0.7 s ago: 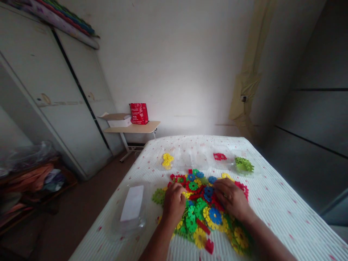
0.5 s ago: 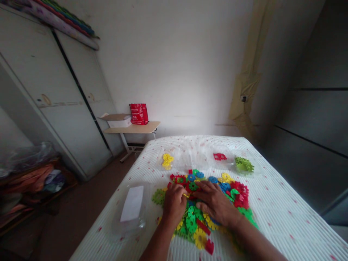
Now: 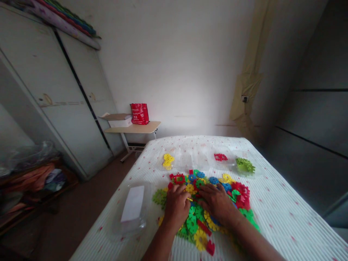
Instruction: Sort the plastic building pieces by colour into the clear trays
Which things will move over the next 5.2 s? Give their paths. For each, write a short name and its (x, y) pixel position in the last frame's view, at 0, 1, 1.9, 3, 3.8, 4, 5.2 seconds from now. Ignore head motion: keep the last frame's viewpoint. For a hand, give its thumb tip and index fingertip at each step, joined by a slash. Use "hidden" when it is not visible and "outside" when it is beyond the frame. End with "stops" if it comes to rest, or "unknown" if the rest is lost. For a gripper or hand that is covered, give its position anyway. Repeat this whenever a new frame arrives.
yellow flower disc: (189, 199) (190, 192) (167, 153) (167, 157) stops
blue flower disc: (214, 181) (214, 181) (214, 181) (213, 180) (202, 161) stops
left hand: (185, 199)/(192, 198) (189, 197)/(195, 192) (168, 154)/(169, 152) (171, 195)/(178, 191) (172, 196)/(179, 193) stops
right hand: (199, 202)/(196, 194) (201, 202)/(198, 195) (201, 203)/(198, 195) (215, 180)/(214, 181) (218, 159)/(217, 160) (229, 173)/(227, 173) (234, 181)/(226, 174)

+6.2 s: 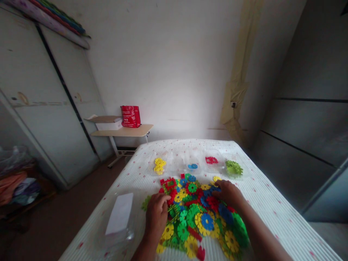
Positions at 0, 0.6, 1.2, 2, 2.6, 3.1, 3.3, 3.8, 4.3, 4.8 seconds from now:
blue building pieces: (215, 190) (215, 188) (217, 181) (191, 165) stops
right hand: (216, 192)/(215, 185) (219, 190)/(216, 187) (221, 182)/(217, 175) (207, 165)/(205, 165) (232, 186)/(230, 185) (219, 185)/(215, 184) (200, 183)/(200, 182) (201, 181)/(198, 180) (200, 207)/(198, 205) (200, 217)/(193, 215)

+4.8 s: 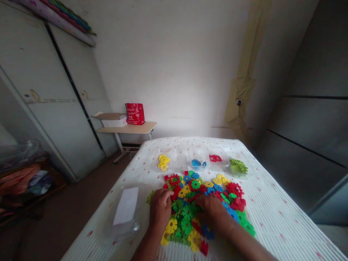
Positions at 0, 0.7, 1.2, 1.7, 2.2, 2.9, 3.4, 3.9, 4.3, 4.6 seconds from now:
green flower discs: (196, 208) (185, 159) (181, 162) stops
red notched piece: hidden hidden hidden hidden hidden (206, 178) (206, 178) (205, 175) (218, 150) (213, 157)
left hand: (167, 198)/(175, 195) (167, 198)/(174, 195) (167, 198)/(175, 196) (168, 197)/(175, 195) (169, 195)/(170, 187) (175, 196)/(179, 189) (170, 194)/(175, 188) (168, 197)/(174, 192) stops
right hand: (203, 213)/(197, 210) (185, 156)/(186, 154) (219, 170)/(217, 170) (247, 189)/(244, 188) (229, 189)/(229, 185) (231, 181)/(228, 182) (220, 188)/(209, 182) (211, 176)/(207, 175) (218, 152)/(219, 150) (223, 164)/(221, 164)

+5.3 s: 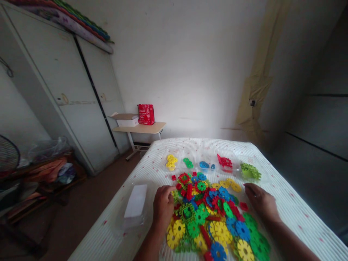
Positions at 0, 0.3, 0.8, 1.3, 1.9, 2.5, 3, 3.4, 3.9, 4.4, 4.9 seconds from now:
lime green gear piece: (175, 194) (175, 194) (174, 195) (180, 190) stops
yellow flower disc: hidden hidden (179, 229) (179, 229) (179, 229) (178, 228) (179, 228) (176, 204) (170, 158) stops
left hand: (168, 195)/(176, 190) (164, 195)/(172, 190) (165, 199)/(174, 187) (172, 194)/(178, 185) (169, 199)/(175, 188) (170, 227)/(185, 220) (170, 232)/(180, 226) (171, 205)/(172, 203) (174, 157)/(171, 154) (170, 190)/(174, 187) (170, 192)/(174, 191)

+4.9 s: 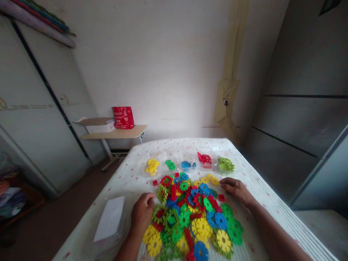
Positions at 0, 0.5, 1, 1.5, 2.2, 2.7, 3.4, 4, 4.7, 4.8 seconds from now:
lime green gear piece: (163, 194) (163, 194) (163, 194) (163, 194) (163, 194) (163, 194) (155, 197) stops
small red square piece: (221, 197) (222, 193) (216, 198) (216, 179) (206, 159) hidden hidden hidden hidden hidden
green flower disc: (208, 204) (208, 204) (208, 204) (208, 204) (208, 204) (208, 204) (208, 204) (208, 204) (212, 200) (214, 199)
left hand: (151, 199)/(155, 197) (152, 200)/(156, 198) (152, 200)/(157, 198) (151, 200)/(157, 198) (151, 201)/(157, 198) (155, 199)/(159, 188) (158, 196)/(157, 192) (153, 201)/(159, 188) stops
right hand: (222, 185)/(220, 185) (224, 197)/(220, 194) (215, 207)/(207, 199) (215, 187)/(213, 183) (212, 170)/(210, 172) (217, 182)/(216, 184) (218, 183)/(216, 185) (215, 189)/(213, 190) (215, 203)/(212, 199) (216, 197)/(216, 195)

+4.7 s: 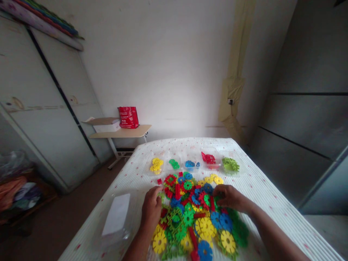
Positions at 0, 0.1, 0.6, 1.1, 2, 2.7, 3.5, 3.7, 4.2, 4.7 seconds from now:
green flower disc: (216, 199) (218, 199) (213, 200) (211, 202) (189, 179) (189, 182) (188, 182) (185, 168) (172, 167) (172, 167)
right hand: (219, 203)/(217, 199) (221, 197)/(221, 196) (214, 193)/(218, 194) (218, 204)/(210, 198) (193, 183)/(186, 179) (190, 188)/(189, 183) (189, 187)/(188, 184) (184, 173)/(182, 170) (184, 159)/(182, 157) (226, 178)/(225, 180)

